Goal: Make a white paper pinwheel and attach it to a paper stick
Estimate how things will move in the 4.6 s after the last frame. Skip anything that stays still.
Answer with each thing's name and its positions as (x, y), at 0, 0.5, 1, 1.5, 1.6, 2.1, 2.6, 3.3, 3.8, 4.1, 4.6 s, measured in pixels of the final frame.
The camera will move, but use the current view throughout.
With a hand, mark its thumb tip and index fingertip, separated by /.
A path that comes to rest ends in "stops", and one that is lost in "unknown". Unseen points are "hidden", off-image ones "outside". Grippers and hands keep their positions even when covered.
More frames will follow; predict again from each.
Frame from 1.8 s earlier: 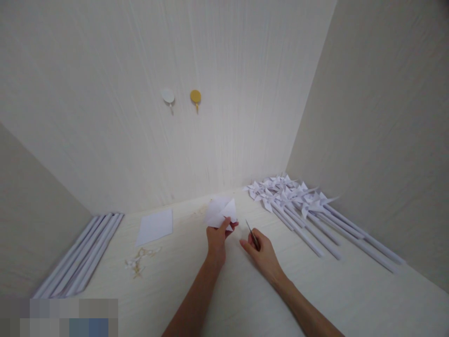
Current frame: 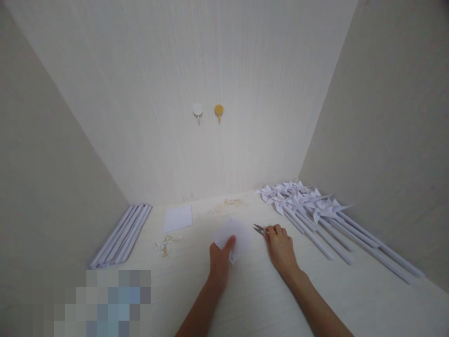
white paper pinwheel sheet: (234, 239) (222, 275) (207, 232) (230, 226) (232, 226) (240, 232) (241, 231) (245, 234) (244, 233) (243, 234) (241, 235)
left hand: (234, 236)/(233, 237) (222, 271)/(226, 274) (208, 232)/(207, 234) (231, 226)/(230, 228) (233, 227)/(231, 227) (246, 240)/(245, 237) (241, 235)/(242, 237) (241, 236)/(241, 230) (241, 237)/(240, 227) stops
right hand: (266, 234)/(265, 232) (196, 237)/(192, 231) (215, 234)/(217, 237) (238, 243)/(238, 246) (241, 241)/(239, 243) (248, 232)/(248, 236) (250, 230)/(251, 233) (244, 236)/(250, 237) (243, 236)/(250, 234) (244, 235)/(250, 235) (242, 236)/(243, 235)

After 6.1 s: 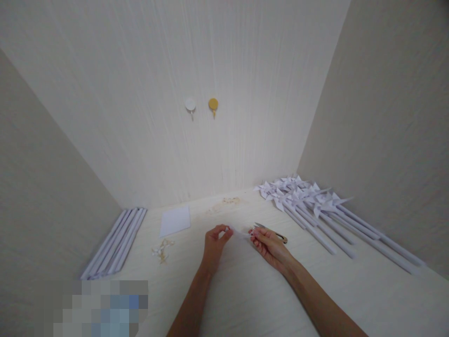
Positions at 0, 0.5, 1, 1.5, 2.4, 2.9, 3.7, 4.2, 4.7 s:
white paper pinwheel sheet: (240, 236) (242, 242) (246, 248) (246, 242) (244, 238) (243, 233) (241, 237) stops
left hand: (233, 231)/(231, 233) (238, 239)/(239, 243) (241, 247)/(241, 248) (239, 243)/(242, 242) (241, 242)/(240, 233) (237, 244)/(239, 231) (234, 236)/(234, 232) (233, 234)/(235, 233) (233, 231)/(236, 234)
right hand: (252, 231)/(250, 232) (247, 242)/(245, 244) (249, 247)/(249, 250) (245, 245)/(247, 249) (247, 243)/(245, 243) (246, 239)/(247, 242) (248, 245)/(248, 245) stops

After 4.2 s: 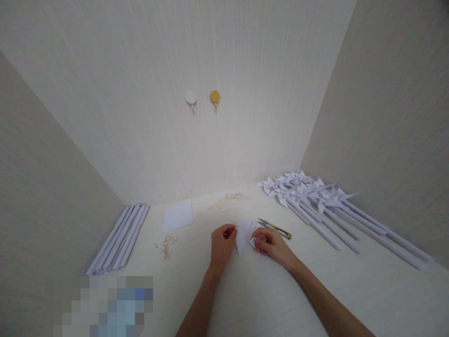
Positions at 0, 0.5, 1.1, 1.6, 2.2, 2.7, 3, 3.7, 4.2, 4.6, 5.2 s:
white paper pinwheel sheet: (245, 234) (244, 232) (245, 231) (244, 233) (246, 233) (248, 241) (246, 246) (246, 243) (248, 245) (250, 250) (252, 253)
left hand: (236, 230)/(238, 229) (236, 227)/(239, 230) (237, 226)/(237, 229) (236, 225)/(234, 229) (232, 234)/(237, 237) (242, 240)/(238, 246) (236, 252)/(242, 241) (232, 248)/(238, 246) (244, 248)/(242, 241) (246, 248)/(247, 245) (248, 251)/(251, 251)

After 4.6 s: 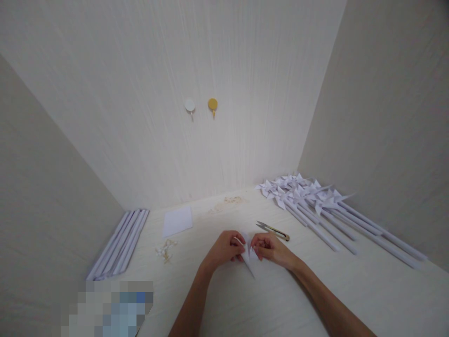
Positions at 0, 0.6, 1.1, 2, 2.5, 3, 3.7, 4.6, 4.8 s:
white paper pinwheel sheet: (248, 253) (250, 255) (250, 255) (250, 252) (249, 253) (248, 251) (249, 233) stops
left hand: (245, 250)/(246, 247) (247, 254)/(250, 253) (248, 252)/(252, 252) (244, 251)/(251, 247) (246, 251)/(249, 241) (244, 248)/(245, 236) (247, 235)/(247, 232) stops
right hand: (253, 251)/(253, 252) (251, 251)/(252, 248) (255, 254)/(252, 244) (257, 252)/(256, 241) (253, 253)/(250, 244) (251, 249)/(250, 241) (253, 229)/(253, 237) (252, 231)/(251, 235) (251, 233)/(250, 236)

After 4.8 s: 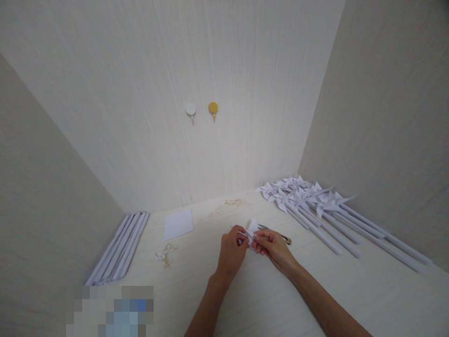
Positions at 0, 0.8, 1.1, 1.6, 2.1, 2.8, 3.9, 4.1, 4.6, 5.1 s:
left hand: (247, 240)/(248, 235) (248, 240)/(248, 239) (244, 241)/(250, 237) (234, 232)/(228, 227) (237, 237)/(237, 233) (238, 235)/(240, 239) (242, 237)/(246, 240) (245, 238)/(246, 243) (243, 238)/(243, 246) (246, 241)/(244, 248)

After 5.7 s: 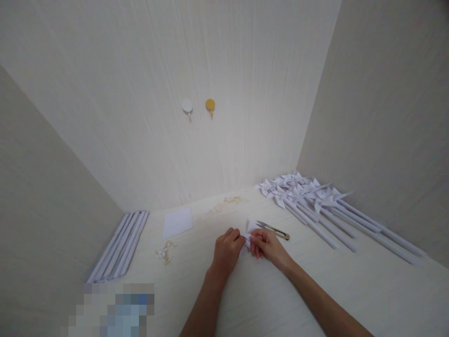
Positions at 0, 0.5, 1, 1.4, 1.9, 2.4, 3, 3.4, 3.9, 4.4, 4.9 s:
left hand: (245, 238)/(242, 246) (246, 241)/(242, 249) (246, 241)/(242, 249) (245, 239)/(241, 241) (241, 235)/(234, 218) (241, 236)/(222, 213) (242, 235)/(234, 216) (246, 239)/(243, 244) (248, 243)/(245, 247) (250, 244)/(245, 247) (248, 243)/(247, 238)

